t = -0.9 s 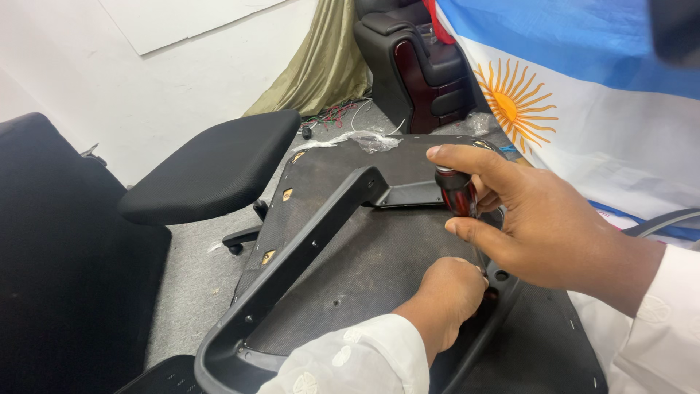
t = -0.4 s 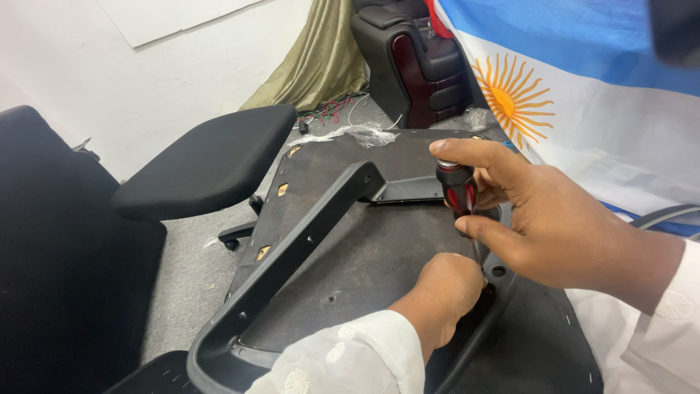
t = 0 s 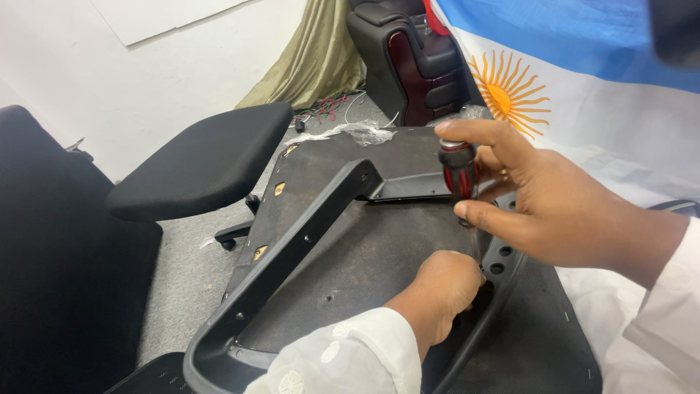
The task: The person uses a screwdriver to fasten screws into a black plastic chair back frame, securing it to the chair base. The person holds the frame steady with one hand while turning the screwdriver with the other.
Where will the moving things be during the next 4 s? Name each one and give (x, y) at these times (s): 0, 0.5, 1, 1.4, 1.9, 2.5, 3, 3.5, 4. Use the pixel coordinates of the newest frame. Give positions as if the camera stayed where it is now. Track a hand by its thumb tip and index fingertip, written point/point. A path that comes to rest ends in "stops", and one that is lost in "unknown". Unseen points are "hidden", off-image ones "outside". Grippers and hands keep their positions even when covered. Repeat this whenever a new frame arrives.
red and black screwdriver: (463, 199) (462, 217) (464, 210) (473, 199) (458, 213) (476, 199) (476, 207) (560, 160) (585, 266)
left hand: (480, 274)/(485, 281) (483, 277)/(484, 282) (480, 275)/(486, 283) (478, 275)/(482, 283) (479, 278)/(486, 283) (481, 276)/(484, 282) (482, 280)/(486, 284) (523, 289)/(481, 294) (455, 367)/(433, 329)
right hand: (465, 216)/(443, 132) (466, 223)/(433, 168) (468, 210)/(442, 148) (471, 199)/(457, 130) (460, 220)/(436, 153) (480, 197)/(460, 130) (479, 210)/(461, 141) (593, 117)/(620, 89) (551, 226)/(557, 232)

